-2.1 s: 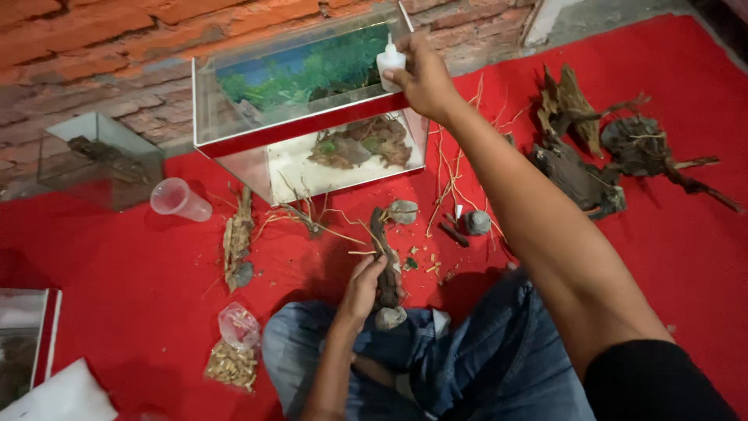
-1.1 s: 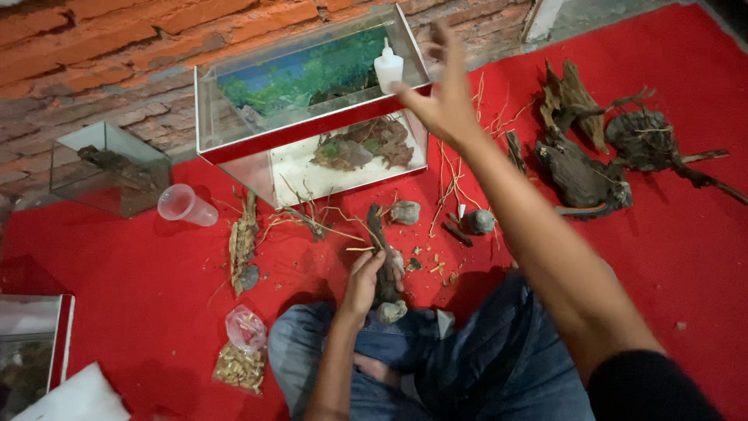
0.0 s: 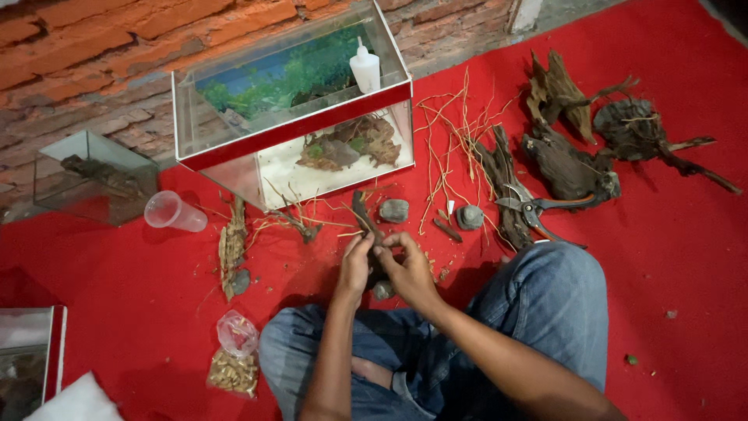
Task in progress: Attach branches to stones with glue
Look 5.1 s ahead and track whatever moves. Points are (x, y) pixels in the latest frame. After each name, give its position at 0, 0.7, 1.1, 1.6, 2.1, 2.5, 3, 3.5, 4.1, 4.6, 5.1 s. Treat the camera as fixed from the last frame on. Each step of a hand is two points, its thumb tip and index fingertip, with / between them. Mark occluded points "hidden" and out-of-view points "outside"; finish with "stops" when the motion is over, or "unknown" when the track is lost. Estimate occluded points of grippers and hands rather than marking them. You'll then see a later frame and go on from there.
long dark branch with twigs and stone: (376, 243) (376, 244) (376, 245) (386, 247) (385, 249) (393, 264) (395, 260) (391, 261) (390, 260) (388, 246) (380, 304)
left hand: (374, 231)/(382, 236) (377, 242)/(383, 240) (378, 258)/(384, 245) (394, 281)/(381, 263) (349, 290)/(381, 289) (321, 290)/(326, 281) (331, 255)/(310, 234) (332, 247)/(324, 238) (333, 244)/(320, 232) (324, 306)/(303, 285) (333, 346)/(332, 305)
right hand: (378, 248)/(383, 243) (382, 248)/(385, 244) (382, 247)/(386, 241) (390, 242)/(393, 238) (390, 246)/(391, 245) (401, 260)/(393, 259) (395, 258)/(393, 248) (391, 262)/(389, 252) (392, 260)/(389, 249) (391, 252)/(395, 249) (368, 335)/(379, 323)

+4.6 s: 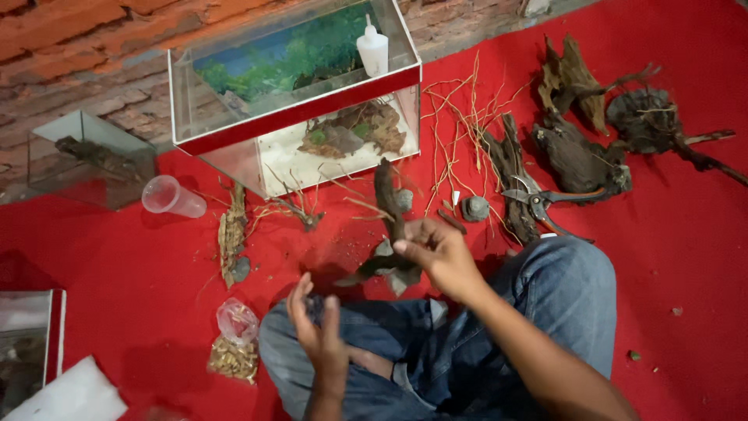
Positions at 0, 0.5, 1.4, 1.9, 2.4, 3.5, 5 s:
long dark branch with twigs and stone: (395, 240) (390, 304) (360, 281) (341, 291) (340, 301) (366, 274) (370, 240)
left hand: (328, 300)/(306, 278) (337, 343)/(336, 299) (326, 288)/(325, 247) (310, 310)/(275, 259) (310, 327)/(261, 278) (402, 331)/(367, 308) (337, 260)/(339, 228)
right hand: (397, 246)/(402, 243) (375, 335)/(386, 322) (361, 304)/(366, 281) (374, 323)/(357, 312) (355, 319)/(338, 303) (397, 230)/(398, 215) (368, 268)/(367, 246)

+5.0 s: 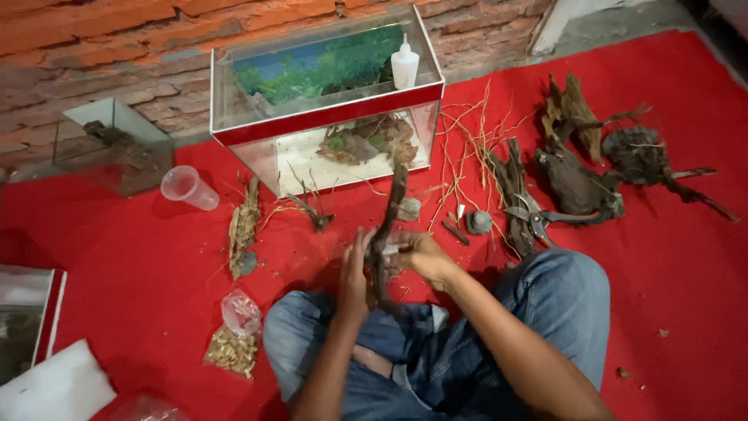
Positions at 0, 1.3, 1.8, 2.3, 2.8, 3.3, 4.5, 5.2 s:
long dark branch with twigs and stone: (381, 240) (371, 222) stops
small branch with pale twigs: (316, 218) (316, 218) (316, 218) (316, 218) (316, 220) (313, 219) (314, 242) (305, 255)
short dark stick: (456, 233) (456, 233) (456, 233) (456, 233) (456, 233) hidden (485, 198) (407, 237)
left hand: (357, 248)/(360, 220) (357, 255)/(351, 248) (350, 248)/(346, 237) (346, 247)/(343, 244) (334, 225)/(317, 215) (322, 226)/(319, 224) (333, 247)/(324, 243) (324, 259)/(317, 255)
right hand: (381, 262)/(380, 243) (376, 237)/(389, 220) (372, 230)/(382, 218) (373, 231)/(385, 222) (383, 239)/(385, 223) (455, 231)/(457, 229) (478, 205)/(484, 205) (410, 245)/(417, 230)

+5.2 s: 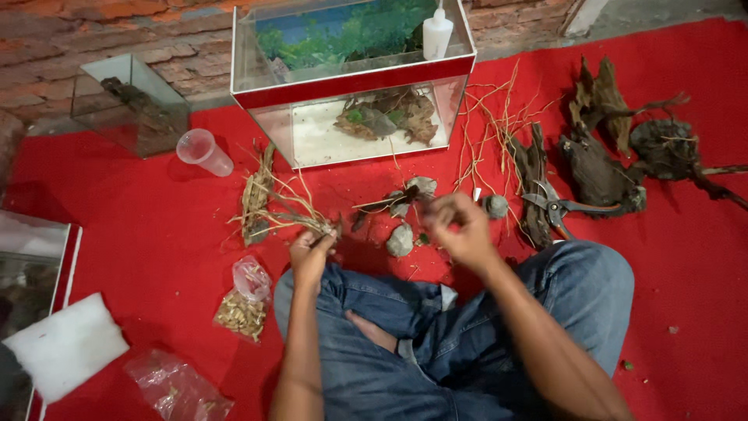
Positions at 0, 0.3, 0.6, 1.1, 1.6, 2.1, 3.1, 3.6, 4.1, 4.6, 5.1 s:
small branch with pale twigs: (318, 226) (323, 228) (328, 227) (335, 227) (338, 228) (340, 229) (311, 213) (319, 211) (326, 215) (336, 220) (344, 227)
short dark stick: (423, 213) (365, 251) (355, 244) (358, 236) (359, 235) (360, 235) (334, 222) (338, 224) (347, 233) (360, 243) (370, 241)
left hand: (336, 231)/(329, 227) (339, 233)/(334, 227) (341, 239)/(341, 233) (348, 239)/(346, 229) (353, 238)/(350, 229) (359, 238)/(354, 229) (331, 218)/(324, 215) (337, 218)/(330, 216) (346, 222)/(341, 215) (355, 229)/(352, 224) (360, 239)/(358, 230)
right hand: (425, 222)/(433, 207) (369, 263)/(372, 256) (361, 259)/(366, 253) (364, 256)/(364, 252) (363, 256)/(364, 253) (366, 248)/(364, 244) (380, 261)/(377, 254) (379, 263)/(378, 257) (374, 258)/(370, 253) (366, 262)/(364, 257) (373, 247)/(369, 245)

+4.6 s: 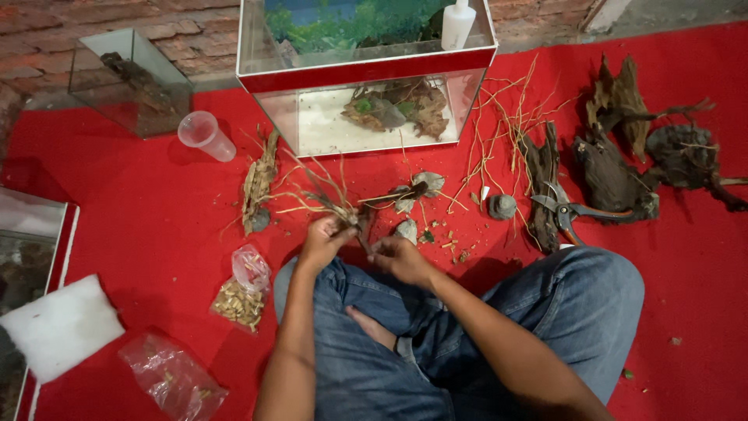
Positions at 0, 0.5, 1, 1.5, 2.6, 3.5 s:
small branch with pale twigs: (342, 215) (350, 223) (347, 225) (341, 228) (333, 220) (320, 217)
short dark stick: (365, 239) (375, 237) (372, 235) (368, 234) (386, 233) (422, 247)
left hand: (361, 225)/(359, 220) (366, 236)/(364, 226) (364, 238)/(359, 226) (360, 236)/(351, 228) (349, 227)/(340, 224) (332, 228)/(327, 224)
right hand: (370, 259)/(368, 253) (378, 244)/(374, 241) (370, 235)/(371, 234) (361, 230)/(361, 220) (379, 238)/(374, 231) (419, 248)/(429, 252)

